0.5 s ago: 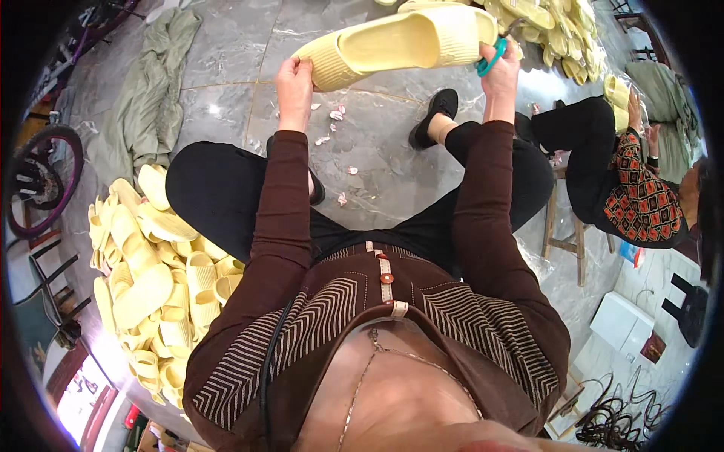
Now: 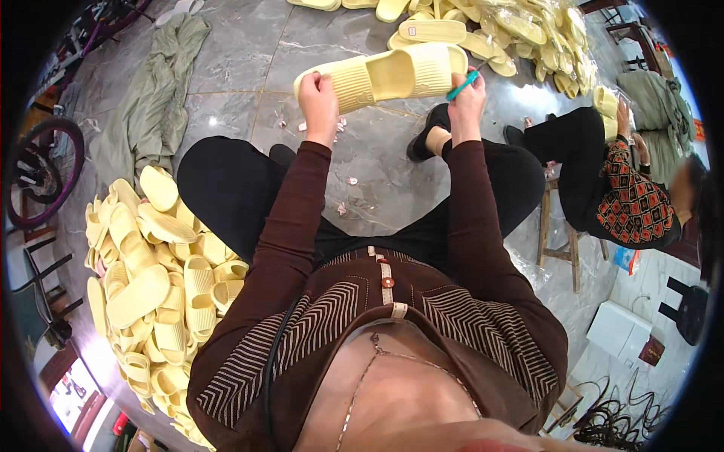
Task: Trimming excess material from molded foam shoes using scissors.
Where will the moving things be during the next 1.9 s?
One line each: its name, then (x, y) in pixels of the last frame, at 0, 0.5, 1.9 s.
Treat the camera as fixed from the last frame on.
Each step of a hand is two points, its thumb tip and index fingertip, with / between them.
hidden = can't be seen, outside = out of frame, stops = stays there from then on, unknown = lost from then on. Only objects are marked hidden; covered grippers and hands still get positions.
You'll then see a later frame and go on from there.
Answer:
teal-handled scissors: (466, 82) (459, 87) (452, 74)
left hand: (325, 73)/(321, 73) (294, 71)/(303, 74) (89, 366)/(77, 337)
right hand: (455, 71)/(467, 65) (450, 75)/(463, 68) (441, 59)/(442, 56)

